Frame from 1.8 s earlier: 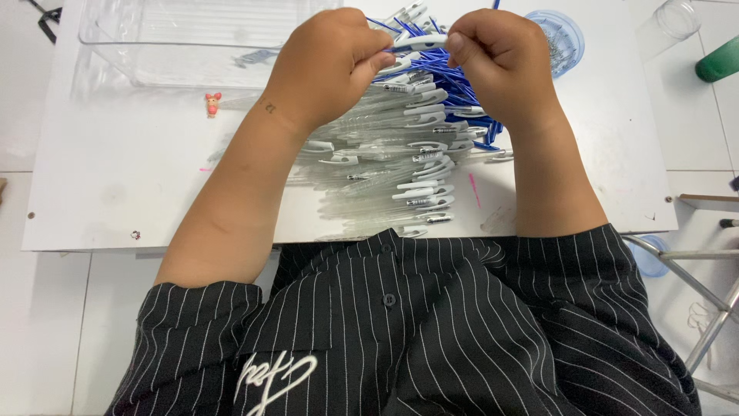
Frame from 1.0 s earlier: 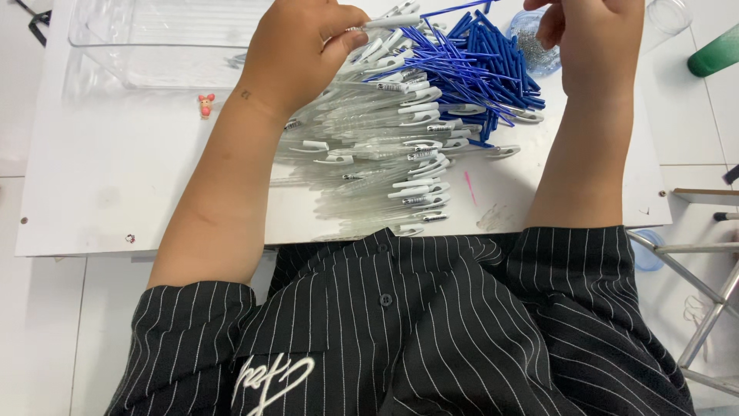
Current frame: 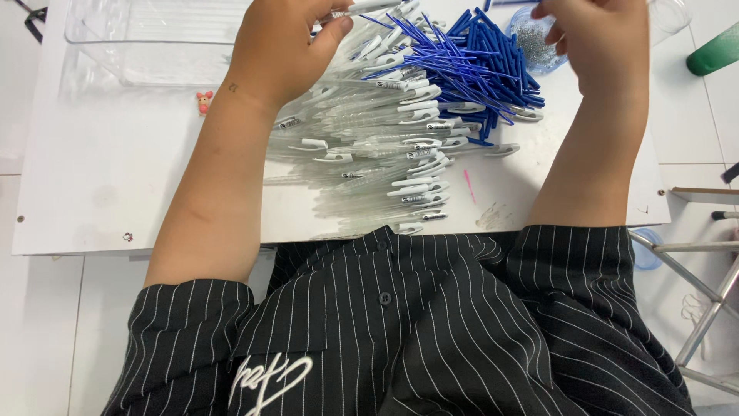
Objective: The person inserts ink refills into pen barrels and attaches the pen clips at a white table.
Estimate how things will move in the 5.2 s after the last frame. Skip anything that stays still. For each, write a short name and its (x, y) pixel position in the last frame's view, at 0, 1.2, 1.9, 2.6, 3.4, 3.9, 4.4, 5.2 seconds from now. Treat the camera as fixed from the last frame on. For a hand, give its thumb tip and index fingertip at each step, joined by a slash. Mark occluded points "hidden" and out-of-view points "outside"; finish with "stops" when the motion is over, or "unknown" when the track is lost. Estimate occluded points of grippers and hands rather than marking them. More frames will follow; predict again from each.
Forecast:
clear pen barrel with white clip: (344, 10) (353, 24) (371, 32) (381, 33) (365, 77) stops
clear pen barrel with white clip: (241, 55) (241, 55) (241, 55) (241, 55) (241, 55) (241, 55) (295, 45) (383, 27)
thin blue ink refill: (517, 2) (474, 38) (428, 45) hidden hidden hidden hidden hidden
dark blue pen plunger: hidden hidden hidden hidden hidden (320, 34) (368, 28) (451, 17)
thin blue ink refill: hidden hidden hidden hidden hidden (279, 46) (321, 38) (391, 25)
left hand: (346, 23)/(347, 11) (354, 31)/(358, 17) (367, 24)/(375, 24) (382, 42)/(386, 27) (388, 87)/(381, 68) unknown
right hand: (553, 8)/(544, 13) (494, 43)/(488, 41) (437, 36)/(425, 35) (499, 26)/(476, 28) (552, 24)/(530, 17) (562, 7)/(562, 5) unknown

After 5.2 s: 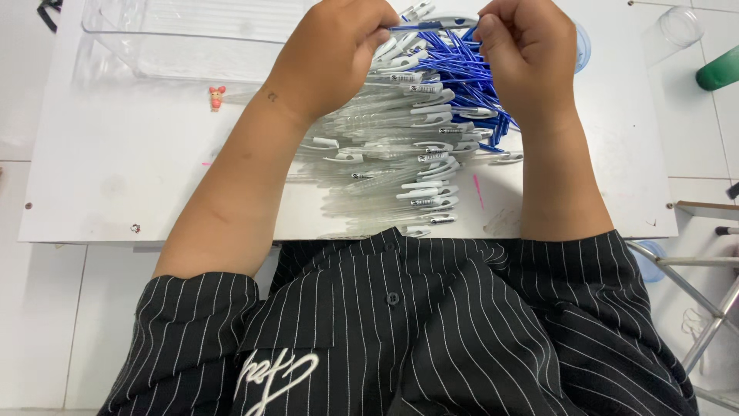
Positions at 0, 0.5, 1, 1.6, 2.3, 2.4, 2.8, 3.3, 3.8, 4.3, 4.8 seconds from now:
clear pen barrel with white clip: (413, 25) (417, 27) (411, 22) (409, 20) (403, 42) (399, 37) (394, 37) (391, 38) (375, 20) (379, 27) (414, 44)
dark blue pen plunger: (464, 22) (469, 24) (489, 16) (486, 21) (463, 26) (461, 25) (453, 33) (449, 39) (516, 29) hidden hidden
thin blue ink refill: (404, 28) (405, 30) (402, 25) (399, 22) hidden hidden hidden hidden hidden hidden (452, 87)
left hand: (384, 32)/(390, 37) (384, 32)/(388, 35) (378, 26)/(387, 28) (372, 27)/(379, 27) (396, 53)/(403, 35) (394, 52)/(398, 38) (392, 49)/(401, 34) (389, 48)/(398, 36) (373, 28)/(378, 18) (381, 34)/(382, 31) (403, 33)/(430, 48)
right hand: (488, 22)/(481, 30) (500, 5)/(487, 38) (509, 3)/(491, 33) outside/(497, 54) (473, 28)/(470, 23) (478, 25)/(474, 20) (468, 33)/(465, 37) (468, 32)/(462, 52) (538, 30)/(533, 51) (527, 65)/(536, 76) (450, 26)/(424, 79)

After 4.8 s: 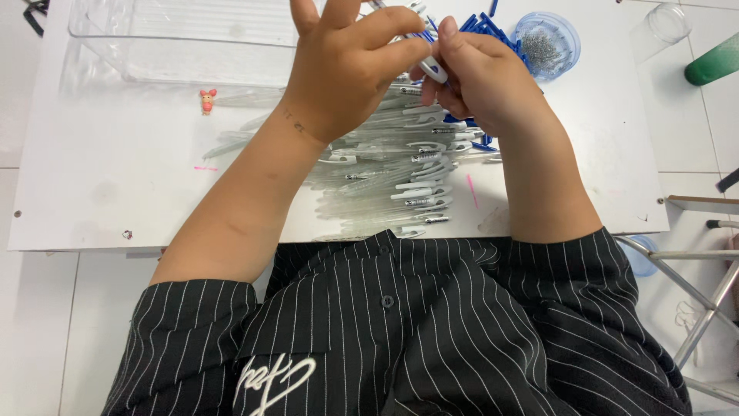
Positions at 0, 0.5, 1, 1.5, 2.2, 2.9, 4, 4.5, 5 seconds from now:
clear pen barrel with white clip: (406, 42) (389, 21) (392, 15) (396, 15) (400, 24) (401, 26) (383, 81) stops
thin blue ink refill: (446, 83) (447, 48) (490, 53) hidden hidden hidden hidden hidden hidden
left hand: (395, 30)/(423, 46) (366, 8)/(394, 21) (367, 2)/(388, 16) (361, 7)/(387, 15) (371, 11)/(395, 24) (391, 33)/(402, 21) unknown
right hand: (442, 23)/(417, 77) (454, 47)/(449, 78) (507, 39)/(498, 55) (537, 33)/(533, 27) (448, 62)/(446, 48) (520, 10)/(503, 19) (575, 27)/(571, 43) (593, 13)/(630, 31) (520, 14)/(514, 20)

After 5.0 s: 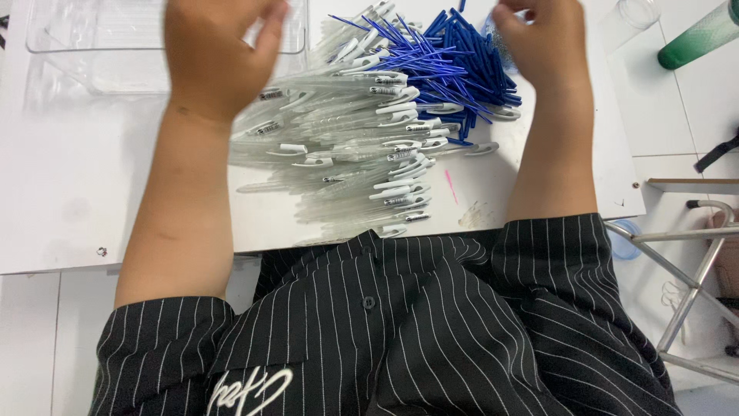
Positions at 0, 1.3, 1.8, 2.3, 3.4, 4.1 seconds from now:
clear pen barrel with white clip: (356, 79) (375, 64) (382, 49) (379, 38) (371, 34) (376, 43)
left hand: (281, 3)/(269, 20) (362, 68)/(358, 69) (359, 55)/(359, 57) (360, 49)/(356, 51) (353, 47)/(346, 45) (362, 52)/(356, 51)
right hand: (502, 13)/(496, 19) (551, 17)/(546, 22) (537, 37)/(526, 38) (552, 25)/(545, 28) (539, 56)/(553, 57) (550, 56)/(544, 60)

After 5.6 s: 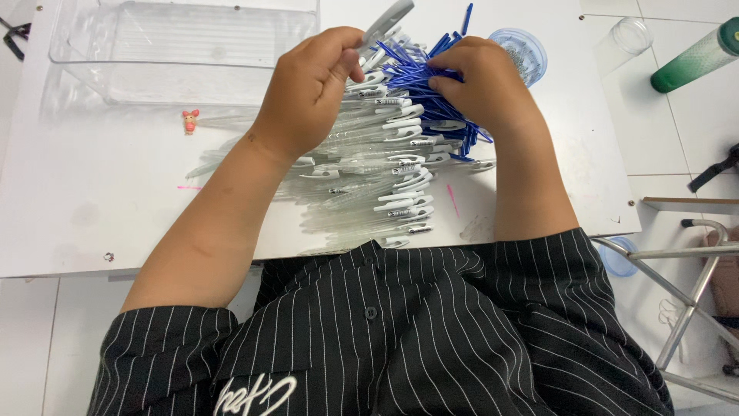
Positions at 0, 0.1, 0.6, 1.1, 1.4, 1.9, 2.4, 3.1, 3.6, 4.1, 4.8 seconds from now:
clear pen barrel with white clip: (368, 40) (370, 45) (372, 47) (365, 45) (363, 46) (372, 71) (371, 45) (337, 21) (337, 29) (365, 45) (365, 50)
thin blue ink refill: (427, 74) (424, 71) (451, 18) (465, 29) (472, 34) (458, 56) (426, 17) (411, 4) outside (426, 21) hidden
dark blue pen plunger: (466, 20) (466, 20) (466, 20) (466, 20) (466, 20) (466, 20) (466, 20) (466, 20) outside outside (449, 5)
left hand: (352, 52)/(368, 48) (356, 62)/(373, 54) (358, 63)/(373, 55) (347, 57)/(362, 53) (347, 56)/(361, 55) (353, 77)/(372, 73) (351, 55)/(367, 59) (319, 32)/(337, 31) (329, 44)/(346, 41) (352, 62)/(374, 63) (356, 67)/(377, 68)
right hand: (432, 78)/(429, 62) (431, 78)/(424, 68) (463, 44)/(455, 39) (480, 39)/(472, 30) (489, 41)/(478, 32) (471, 56)/(471, 49) outside (475, 19)/(456, 12) (477, 10)/(470, 13) outside outside

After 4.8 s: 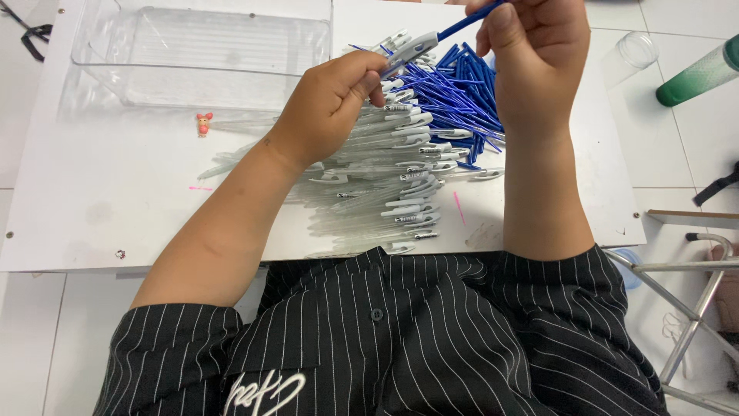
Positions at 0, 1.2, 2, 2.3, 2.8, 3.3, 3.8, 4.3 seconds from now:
clear pen barrel with white clip: (389, 64) (385, 66) (324, 73) (301, 76) stops
dark blue pen plunger: (469, 21) (435, 44) (344, 52) (322, 55) stops
left hand: (373, 77)/(393, 78) (372, 75)/(382, 84) (240, 10)/(237, 23) (308, 38)/(311, 36) (371, 115)/(364, 118) stops
right hand: (498, 0)/outside (442, 44)/(437, 34) (515, 23)/(501, 19) (512, 26)/(502, 14) (498, 38)/(492, 38) (529, 39)/(529, 40) (517, 61)/(522, 66) (534, 75)/(528, 80)

